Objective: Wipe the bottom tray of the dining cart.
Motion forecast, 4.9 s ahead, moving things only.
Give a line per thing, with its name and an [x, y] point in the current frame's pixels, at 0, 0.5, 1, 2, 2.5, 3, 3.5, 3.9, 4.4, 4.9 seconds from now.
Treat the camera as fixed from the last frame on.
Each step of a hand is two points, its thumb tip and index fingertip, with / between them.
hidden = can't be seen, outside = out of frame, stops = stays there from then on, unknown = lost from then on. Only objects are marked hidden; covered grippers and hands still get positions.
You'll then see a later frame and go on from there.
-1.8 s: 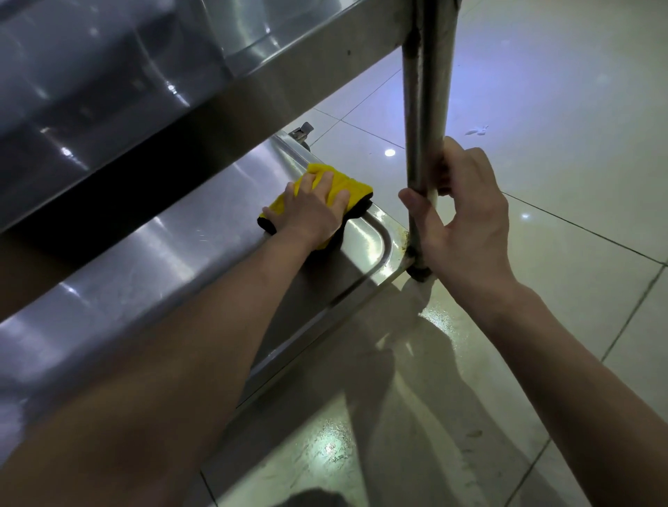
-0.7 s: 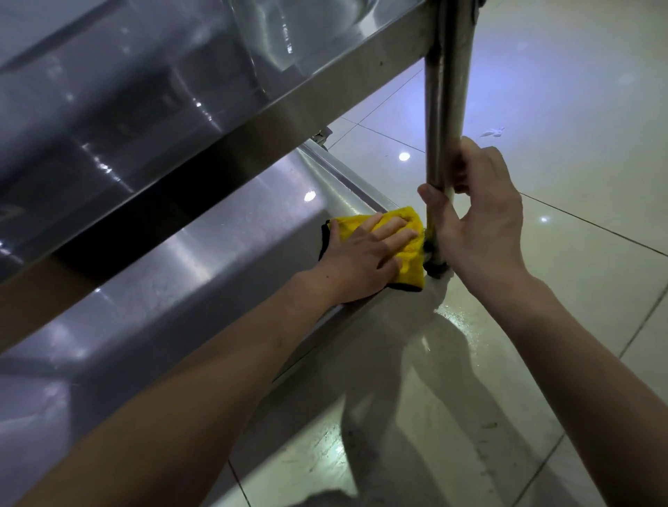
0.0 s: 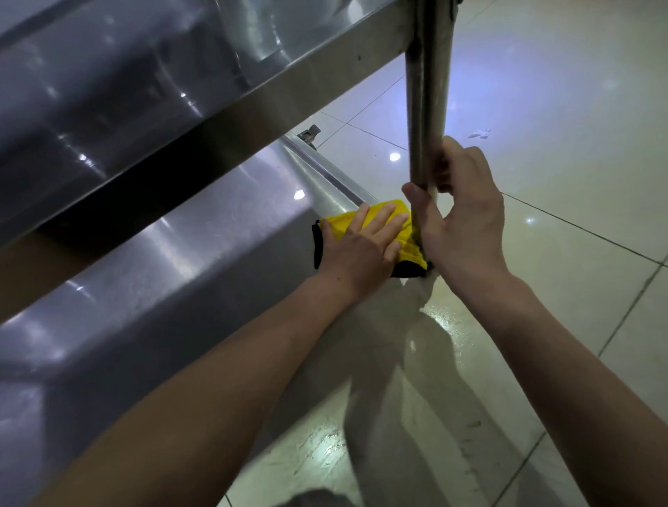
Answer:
yellow cloth with black trim: [374, 238] [362, 261] [300, 322] [342, 287] [309, 313] [278, 340] [182, 419] [191, 414] [214, 394] outside
left hand: [394, 238]/[405, 209] [385, 265]/[393, 237] [316, 338]/[332, 300] [368, 299]/[374, 258] [333, 329]/[343, 289] [299, 359]/[310, 315] [205, 438]/[217, 386] [210, 433]/[219, 383] [237, 413]/[245, 366] outside/[89, 484]
right hand: [412, 186]/[433, 150] [411, 188]/[433, 152] [414, 189]/[431, 151] [418, 272]/[398, 245] [421, 277]/[402, 244] [399, 308]/[369, 283] [355, 329]/[336, 307] [310, 372]/[289, 345] [310, 372]/[285, 351] [275, 384]/[255, 363]

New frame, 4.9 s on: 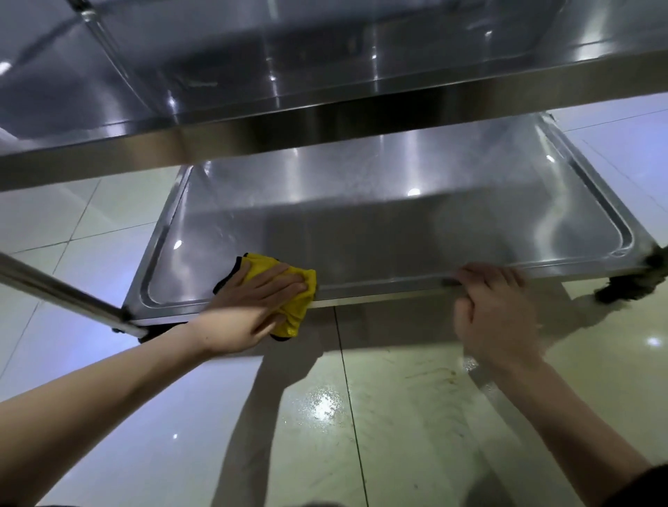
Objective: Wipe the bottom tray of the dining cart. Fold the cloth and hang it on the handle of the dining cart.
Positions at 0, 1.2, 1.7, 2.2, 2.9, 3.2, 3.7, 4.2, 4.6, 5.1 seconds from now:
yellow cloth with black trim: [271, 292] [197, 300] [249, 296] [185, 304] [342, 284] [377, 282] [387, 282] [449, 288] [457, 320] [442, 303]
left hand: [279, 316]/[302, 280] [208, 323]/[225, 289] [264, 319]/[278, 285] [203, 316]/[215, 286] [361, 311]/[376, 278] [400, 310]/[410, 269] [383, 311]/[390, 273] [426, 307]/[455, 282] [437, 342]/[466, 311] [442, 304]/[456, 265]
right hand: [473, 295]/[458, 272] [395, 305]/[383, 288] [393, 305]/[381, 290] [395, 307]/[382, 290] [409, 319]/[390, 292] [445, 311]/[428, 287] [439, 303]/[431, 287] [485, 311]/[478, 295] [489, 332]/[485, 321] [438, 316]/[449, 275]

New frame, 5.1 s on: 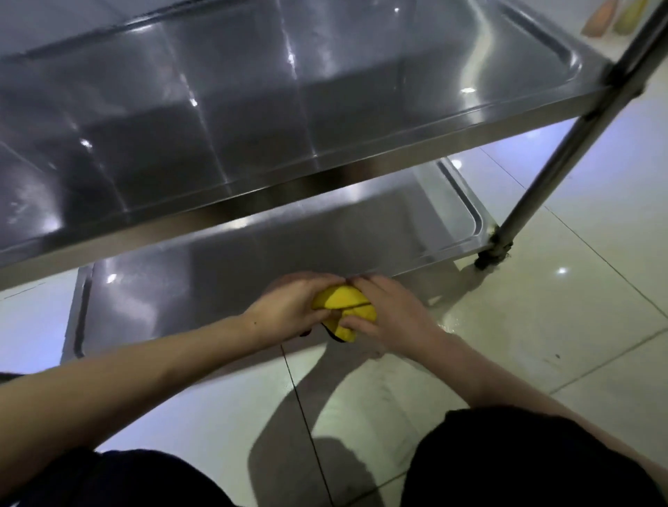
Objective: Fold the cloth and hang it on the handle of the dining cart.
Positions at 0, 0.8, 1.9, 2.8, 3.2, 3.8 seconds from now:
yellow cloth with black trim: [341, 309] [362, 254] hidden hidden hidden hidden
left hand: [339, 312]/[346, 278] [358, 318]/[350, 191] unknown
right hand: [339, 321]/[348, 282] [384, 279]/[351, 177] unknown

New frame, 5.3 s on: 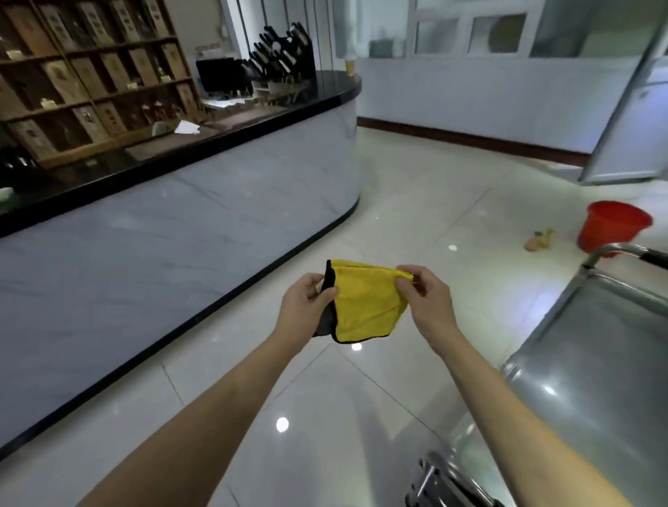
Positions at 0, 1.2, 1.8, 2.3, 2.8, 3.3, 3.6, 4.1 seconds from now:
yellow cloth with black trim: [363, 301] [507, 283] [612, 352] [660, 417] [592, 433] [565, 499] outside outside
left hand: [334, 291]/[331, 284] [527, 267]/[544, 268] [645, 349]/outside outside [612, 448]/[629, 469] [650, 487]/[649, 496] outside outside
right hand: [399, 279]/[397, 270] [541, 266]/[538, 268] [663, 356]/[658, 350] outside [631, 451]/[649, 476] outside outside outside

